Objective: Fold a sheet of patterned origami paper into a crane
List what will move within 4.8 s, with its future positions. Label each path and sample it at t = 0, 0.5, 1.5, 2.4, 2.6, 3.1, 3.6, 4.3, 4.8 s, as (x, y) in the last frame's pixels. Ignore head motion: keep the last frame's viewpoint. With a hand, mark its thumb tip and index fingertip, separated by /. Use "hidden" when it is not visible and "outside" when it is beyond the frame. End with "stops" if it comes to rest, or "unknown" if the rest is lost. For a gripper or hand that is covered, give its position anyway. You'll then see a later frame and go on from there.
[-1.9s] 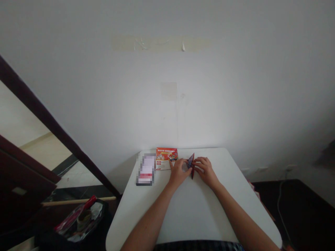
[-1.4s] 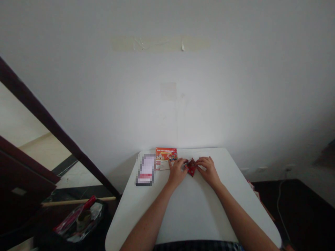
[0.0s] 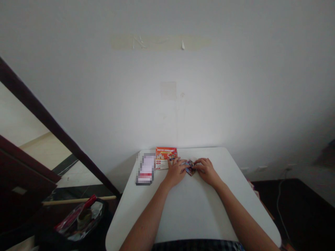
left hand: (185, 170)/(191, 167) (191, 174)/(190, 168) (191, 171)/(190, 161) stops
right hand: (198, 170)/(192, 169) (199, 170)/(192, 169) (195, 168)/(193, 164) (196, 169)/(192, 162) (198, 170)/(194, 164) (202, 174)/(198, 168) (195, 167)/(191, 162) stops

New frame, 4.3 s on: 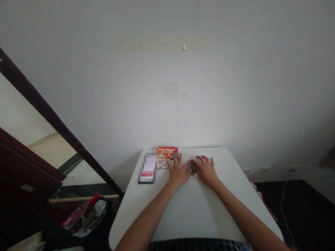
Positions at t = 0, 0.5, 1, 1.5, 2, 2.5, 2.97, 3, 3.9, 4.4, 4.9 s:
left hand: (192, 170)/(191, 160) (192, 170)/(190, 160) (192, 170)/(191, 160) (189, 170)/(189, 161) (185, 175)/(187, 165) (184, 172)/(186, 165) (190, 166)/(191, 160) (190, 166)/(191, 160) (189, 166)/(191, 160) (190, 167)/(191, 161) (185, 173)/(187, 166)
right hand: (197, 167)/(192, 161) (197, 167)/(192, 160) (198, 168)/(192, 160) (197, 168)/(192, 161) (197, 167)/(192, 161) (198, 167)/(191, 160) (196, 167)/(192, 160) (196, 167)/(192, 160) (200, 168)/(200, 167) (195, 167)/(193, 161) unknown

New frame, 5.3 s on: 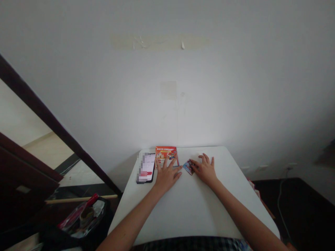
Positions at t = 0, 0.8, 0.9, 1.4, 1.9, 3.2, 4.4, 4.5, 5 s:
left hand: (181, 173)/(183, 167) (189, 170)/(188, 162) (189, 169)/(188, 161) (189, 171)/(188, 161) (191, 174)/(190, 162) stops

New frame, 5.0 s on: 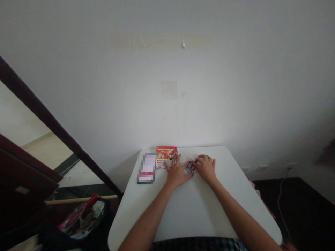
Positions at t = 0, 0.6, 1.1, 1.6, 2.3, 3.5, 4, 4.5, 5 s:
right hand: (194, 163)/(195, 163) (194, 163)/(195, 162) (194, 163)/(195, 162) (196, 162)/(196, 161) (199, 164)/(197, 163) (197, 166)/(196, 163) (195, 169)/(196, 163) (194, 172)/(196, 163) (196, 165)/(195, 164)

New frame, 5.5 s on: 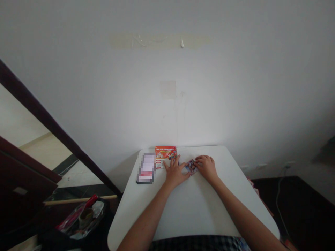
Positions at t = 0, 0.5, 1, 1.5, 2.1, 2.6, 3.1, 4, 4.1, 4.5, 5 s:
right hand: (196, 163)/(195, 164) (195, 164)/(195, 164) (196, 164)/(195, 164) (196, 164)/(195, 164) (195, 164)/(195, 163) (195, 163)/(195, 162) (195, 162)/(196, 161) (194, 170)/(194, 167) stops

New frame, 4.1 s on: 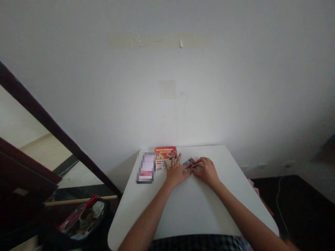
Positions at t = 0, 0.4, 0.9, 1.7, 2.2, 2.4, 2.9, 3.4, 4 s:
right hand: (194, 170)/(194, 167) (194, 170)/(194, 167) (194, 169)/(194, 166) (193, 169)/(195, 164) (193, 169)/(194, 163) (194, 166)/(195, 163) (193, 166)/(194, 161) (194, 161)/(195, 162) (193, 161)/(195, 162)

